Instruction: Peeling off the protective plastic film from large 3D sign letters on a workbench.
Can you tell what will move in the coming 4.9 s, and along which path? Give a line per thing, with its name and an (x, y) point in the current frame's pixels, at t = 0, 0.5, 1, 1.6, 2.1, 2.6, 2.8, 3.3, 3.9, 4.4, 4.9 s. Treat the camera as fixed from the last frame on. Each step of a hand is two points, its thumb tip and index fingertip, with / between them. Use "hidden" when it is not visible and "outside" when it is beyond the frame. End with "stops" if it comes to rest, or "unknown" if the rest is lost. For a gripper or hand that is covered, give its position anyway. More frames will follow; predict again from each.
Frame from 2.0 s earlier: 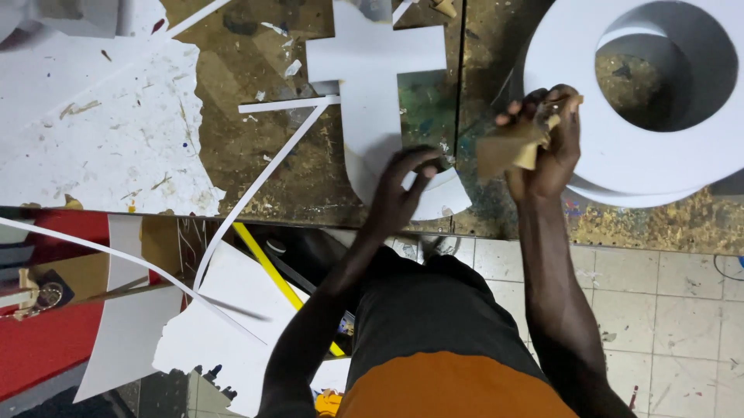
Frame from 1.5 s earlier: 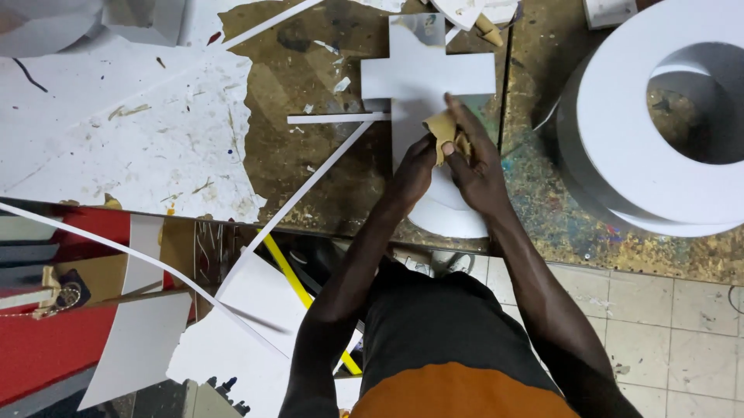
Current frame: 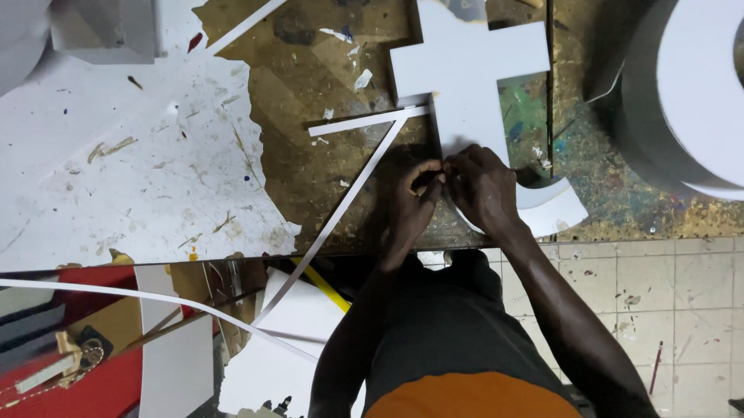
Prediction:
crumpled brown protective film: (456, 179) (469, 181) (469, 187) (528, 206) (467, 196) (483, 190) (486, 188) (488, 190) (488, 190) (489, 188) (457, 198)
left hand: (442, 175)/(442, 164) (446, 170)/(451, 168) (445, 182)/(452, 180) (457, 179)/(458, 171) (449, 193)/(453, 190) (424, 195)/(446, 182) (433, 187)/(443, 184) (456, 191)/(449, 188) (439, 189)/(454, 185) (426, 196)/(444, 182) (447, 196)/(443, 185)
right hand: (450, 176)/(446, 166) (453, 178)/(452, 160) (459, 186)/(454, 180) (516, 188)/(520, 186) (459, 194)/(454, 174) (466, 186)/(463, 173) (470, 184)/(467, 172) (468, 185)/(465, 174) (473, 186)/(467, 176) (474, 185)/(470, 173) (453, 201)/(449, 190)

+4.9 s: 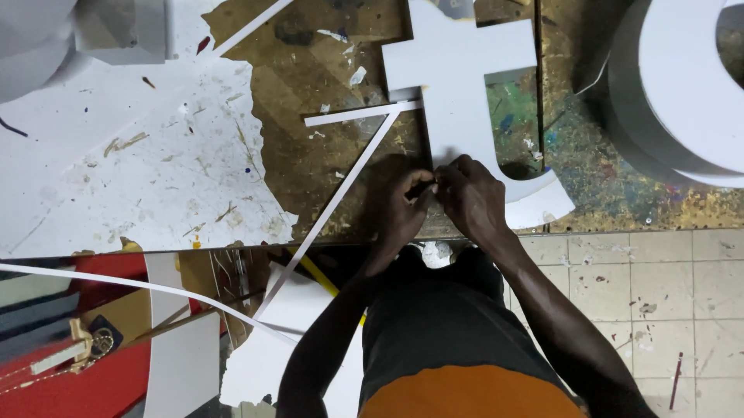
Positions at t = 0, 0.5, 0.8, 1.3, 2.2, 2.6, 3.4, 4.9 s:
crumpled brown protective film: (446, 186) hidden hidden hidden hidden (476, 179) (472, 179) (498, 206)
left hand: (437, 185)/(433, 175) (438, 186)/(436, 170) (435, 189)/(434, 169) (435, 190)/(433, 170) (423, 177)/(432, 167) (422, 179)/(436, 176) (424, 180)/(432, 174) (448, 189)/(445, 177)
right hand: (442, 189)/(439, 178) (442, 192)/(441, 183) (442, 204)/(435, 187) (442, 209)/(434, 187) (433, 196)/(435, 180) (458, 169)/(454, 163) (457, 167)/(456, 160) (475, 189)/(475, 193)

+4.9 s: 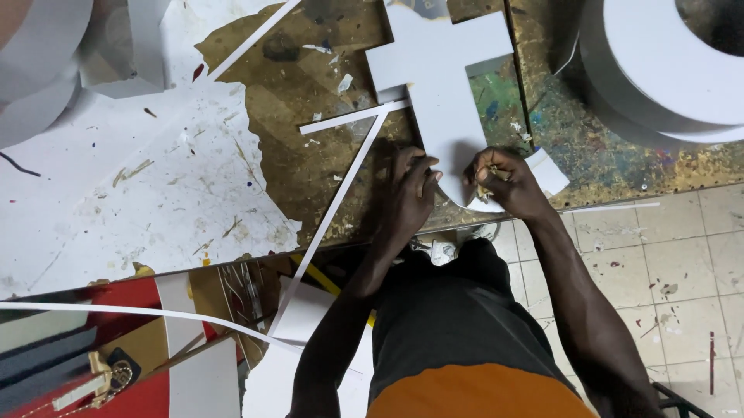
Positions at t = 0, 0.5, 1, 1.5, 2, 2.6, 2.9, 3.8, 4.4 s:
crumpled brown protective film: (491, 182) (499, 173) (491, 175) (540, 157) hidden hidden hidden hidden (502, 200)
left hand: (441, 173)/(437, 163) (493, 195)/(484, 197) (471, 175)/(469, 160) (527, 181)/(540, 149) (476, 214)/(483, 198) (474, 205)/(475, 203) (471, 207)/(473, 207) (472, 206)/(474, 207) (485, 209)/(482, 208)
right hand: (467, 168)/(467, 173) (496, 147)/(489, 148) (506, 198)/(494, 183) (525, 147)/(517, 135) (498, 208)/(484, 202) (503, 223)/(490, 216) (503, 211)/(493, 211) (483, 217)/(482, 207) (497, 199)/(492, 194)

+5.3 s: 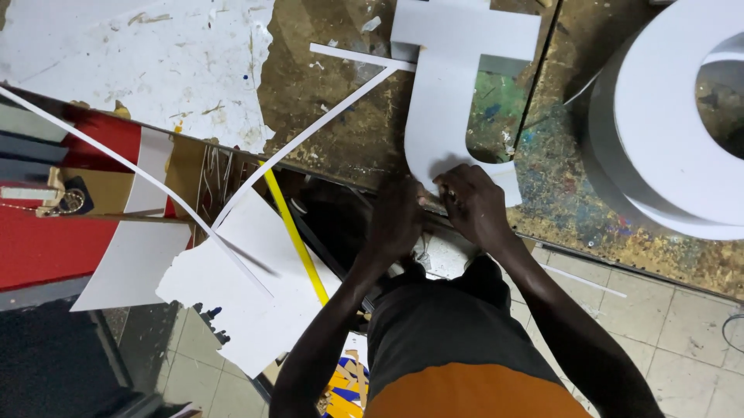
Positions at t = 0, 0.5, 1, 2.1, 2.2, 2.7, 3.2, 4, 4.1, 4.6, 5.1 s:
crumpled brown protective film: (448, 195) (426, 199) (457, 196) (501, 200) (495, 198) (540, 186) (610, 197) (476, 209) (474, 213) (483, 215) (485, 207)
left hand: (422, 205)/(424, 197) (419, 194)/(422, 187) (431, 200)/(435, 187) (476, 182)/(468, 190) (482, 181)/(474, 188) (480, 184)/(479, 171) (478, 187)/(486, 181) (453, 192)/(467, 184) (454, 193)/(467, 183) (454, 187)/(466, 184) (456, 186)/(465, 187)
right hand: (442, 193)/(438, 184) (433, 207)/(432, 193) (446, 195)/(442, 188) (481, 198)/(480, 190) (474, 200)/(479, 188) (525, 174)/(536, 175) (589, 191)/(584, 189) (474, 215)/(471, 202) (472, 219)/(470, 206) (477, 218)/(475, 202) (483, 210)/(480, 196)

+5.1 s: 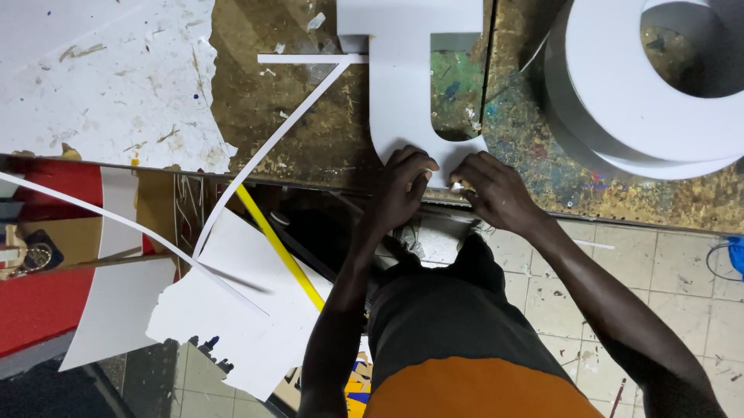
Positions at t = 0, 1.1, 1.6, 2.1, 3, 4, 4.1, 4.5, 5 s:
crumpled brown protective film: (462, 187) (485, 179) (535, 173) (501, 185) (489, 189) (523, 186) (516, 182) (511, 180) (519, 182)
left hand: (428, 171)/(437, 171) (441, 182)/(444, 173) (440, 184)/(445, 176) (451, 192)/(458, 181) (477, 188)/(479, 186) (485, 182)/(481, 188) stops
right hand: (460, 191)/(454, 177) (466, 181)/(464, 175) (524, 154)/(530, 155) (492, 185)/(496, 175) (490, 196)/(488, 178) (506, 182)/(511, 172) (506, 179)/(509, 172) (510, 179)/(507, 170) (517, 178)/(513, 176)

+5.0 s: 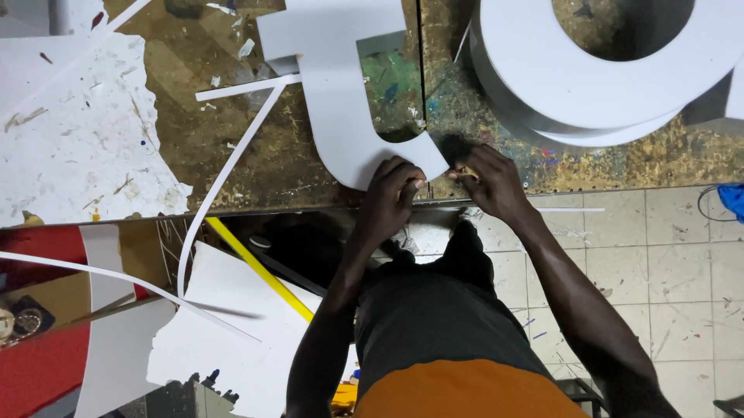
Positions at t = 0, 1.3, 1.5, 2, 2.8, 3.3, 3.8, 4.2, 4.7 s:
crumpled brown protective film: (465, 173) (452, 180) (461, 177) (452, 185) (441, 179) (439, 176) (418, 164) (420, 145) (386, 159)
left hand: (422, 180)/(425, 182) (420, 178)/(424, 182) (419, 178)/(423, 180) (395, 168)/(401, 170) (382, 165)/(387, 162) (415, 177)/(413, 172) (420, 180)/(402, 138) (421, 136)/(437, 124) (334, 126)/(323, 106)
right hand: (463, 170)/(459, 169) (447, 182)/(448, 174) (459, 179)/(456, 172) (453, 187)/(445, 179) (426, 177)/(422, 175) (417, 169)/(416, 170) (451, 136)/(430, 148) (428, 136)/(413, 168) (379, 169)/(361, 140)

